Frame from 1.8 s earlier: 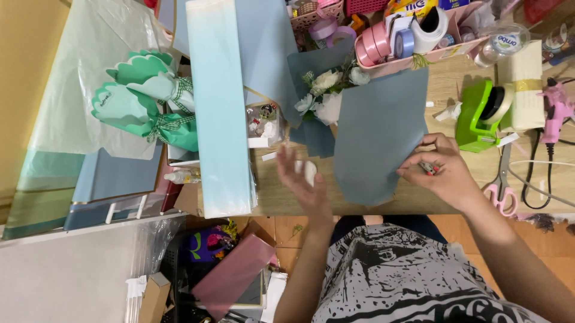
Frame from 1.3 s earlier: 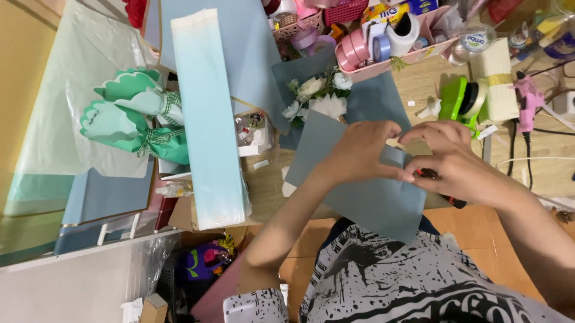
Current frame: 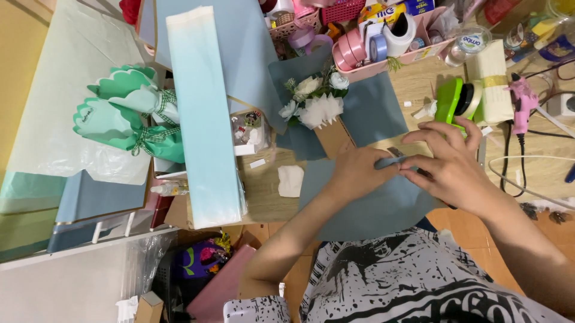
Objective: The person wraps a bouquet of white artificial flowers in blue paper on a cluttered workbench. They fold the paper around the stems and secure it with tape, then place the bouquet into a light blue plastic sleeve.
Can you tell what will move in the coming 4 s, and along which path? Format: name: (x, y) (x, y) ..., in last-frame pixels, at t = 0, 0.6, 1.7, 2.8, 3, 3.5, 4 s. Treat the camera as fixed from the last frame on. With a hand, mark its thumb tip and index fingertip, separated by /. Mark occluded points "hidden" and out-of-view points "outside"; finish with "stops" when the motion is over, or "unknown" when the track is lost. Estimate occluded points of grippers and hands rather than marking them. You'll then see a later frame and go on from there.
dusty blue paper sheet: (370, 205) (358, 206) (358, 197) (375, 195) (374, 194) (377, 171) (383, 160)
left hand: (400, 163)/(396, 174) (378, 161)/(378, 167) (370, 171)/(368, 166) (386, 185)/(388, 177) (384, 182)/(385, 178) (378, 154)/(385, 150) (368, 151)/(383, 142)
right hand: (400, 173)/(402, 168) (379, 173)/(384, 165) (402, 178)/(397, 176) (402, 172)/(398, 151) (402, 168)/(399, 151) (397, 161)/(400, 149) (395, 154)/(396, 154)

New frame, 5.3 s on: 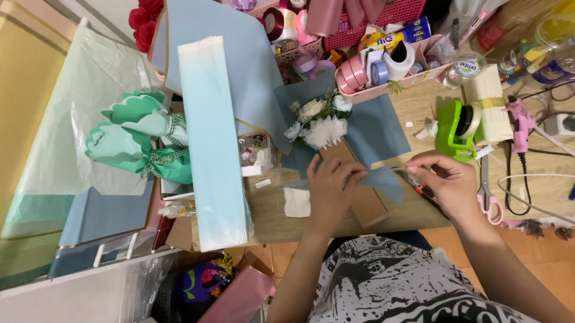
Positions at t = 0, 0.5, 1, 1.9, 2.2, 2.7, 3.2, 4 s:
dusty blue paper sheet: (376, 181) (341, 134) (343, 157) (380, 162) stops
small white scrap of tape: (427, 129) (427, 129) (426, 145) (425, 176) (421, 174) hidden hidden hidden
left hand: (362, 170)/(363, 174) (343, 172)/(345, 171) (377, 201)/(371, 199) (426, 186)/(423, 180) (411, 175)/(410, 176) (435, 181)/(437, 188) (400, 185)/(405, 184) (333, 207)/(329, 211)
right hand: (410, 169)/(411, 166) (436, 127)/(437, 122) (429, 129)/(430, 130) (417, 188)/(412, 179) (425, 165)/(417, 158) (451, 181)/(442, 171) (446, 162)/(444, 159) (396, 138)/(388, 136)

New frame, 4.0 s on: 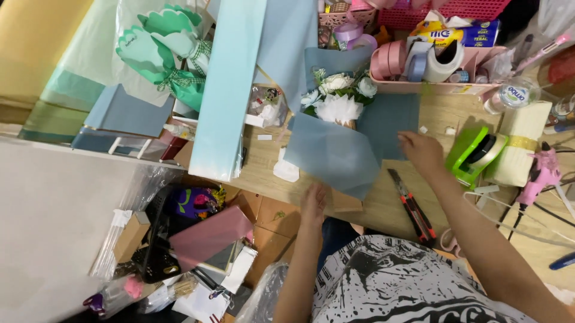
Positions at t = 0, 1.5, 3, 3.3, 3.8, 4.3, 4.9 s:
white flower bouquet with cardboard base: (339, 109) (339, 109) (339, 109) (339, 109) (339, 109) (339, 109) (353, 122)
light blue plastic sleeve of wrapping sheets: (228, 79) (223, 73) (191, 89) (205, 92) (227, 64) (242, 81) (238, 79)
left hand: (317, 181)/(314, 183) (227, 126)/(225, 102) (173, 124)/(175, 106) (168, 125)/(168, 104) (198, 114)/(192, 102) (208, 118)/(198, 109) (272, 140)/(267, 126)
right hand: (405, 140)/(398, 135) (363, 160)/(369, 170) (240, 165)/(253, 165) (246, 171)/(251, 162) (295, 116)/(300, 106) (332, 155)/(359, 131) (330, 181)/(367, 159)

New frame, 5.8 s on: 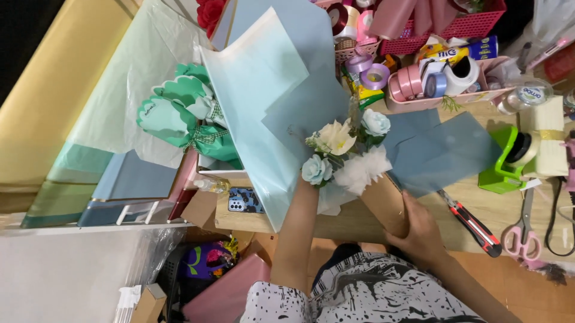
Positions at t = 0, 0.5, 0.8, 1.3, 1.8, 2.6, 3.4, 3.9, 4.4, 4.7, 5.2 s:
white flower bouquet with cardboard base: (364, 170) (373, 160) (391, 118) (375, 121) (384, 140) stops
light blue plastic sleeve of wrapping sheets: (268, 121) (276, 123) (282, 121) (282, 121) (285, 124) (280, 116) (271, 136) (294, 96) (295, 99) (295, 92) (299, 101)
left hand: (299, 115)/(338, 106) (237, 118)/(268, 95) (333, 192)/(328, 178) (351, 195)/(353, 179) (347, 200)/(350, 192) (278, 195)/(279, 175) (147, 269)/(145, 253) (328, 232)/(315, 222) (320, 189)/(318, 186) (319, 185)/(322, 189) (299, 199)/(278, 208)
right hand: (385, 234)/(405, 192) (381, 221)/(406, 185) (381, 180)/(417, 154) (370, 183)/(405, 153) (357, 180)/(361, 173) (350, 159)/(344, 144) (373, 86)/(353, 67) outside (286, 13)/outside (350, 109)/(343, 99) (376, 150)/(376, 138)

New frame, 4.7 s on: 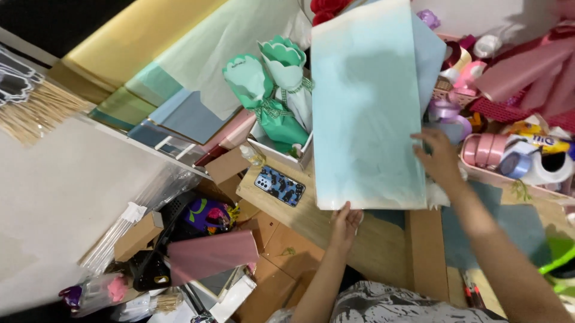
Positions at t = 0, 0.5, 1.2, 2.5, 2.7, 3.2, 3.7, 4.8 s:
left hand: (349, 202)/(349, 206) (324, 205)/(300, 203) (364, 205)/(370, 192) (391, 204)/(399, 196) (393, 207)/(399, 204) (399, 205)/(398, 209) (420, 216)/(414, 190) (424, 207)/(423, 180)
right hand: (415, 146)/(413, 134) (421, 197)/(426, 185) (419, 196)/(424, 199) (408, 205)/(409, 199) (409, 205)/(409, 200) (411, 205)/(408, 200) (418, 203)/(412, 199) (426, 213)/(422, 211)

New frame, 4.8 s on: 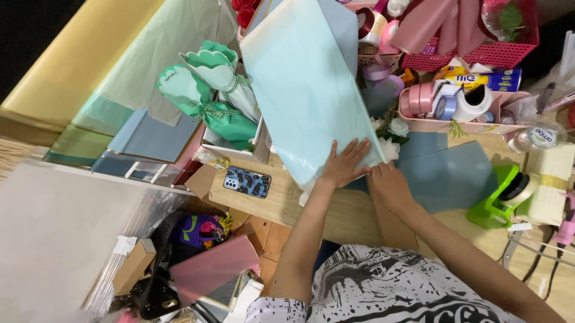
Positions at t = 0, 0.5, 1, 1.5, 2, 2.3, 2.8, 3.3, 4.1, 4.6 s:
light blue plastic sleeve of wrapping sheets: (310, 92) (313, 96) (312, 100) (310, 104) (310, 111) (309, 113) (304, 112) (307, 113) (305, 114) (304, 120)
left hand: (374, 169)/(370, 145) (370, 174)/(367, 151) (350, 176)/(353, 176) (343, 182)/(347, 182) (344, 193)/(346, 196) (343, 197)/(343, 202) (334, 202)/(337, 205) (331, 212)/(333, 211) (324, 202)/(326, 206) (316, 208)/(323, 214)
right hand: (380, 175)/(376, 173) (382, 176)/(384, 175) (379, 169)/(378, 166) (326, 171)/(318, 154) (327, 172)/(318, 154) (325, 172)/(317, 154) (341, 196)/(317, 180) (339, 198)/(337, 196) (338, 199)/(327, 195) (328, 191)/(314, 190)

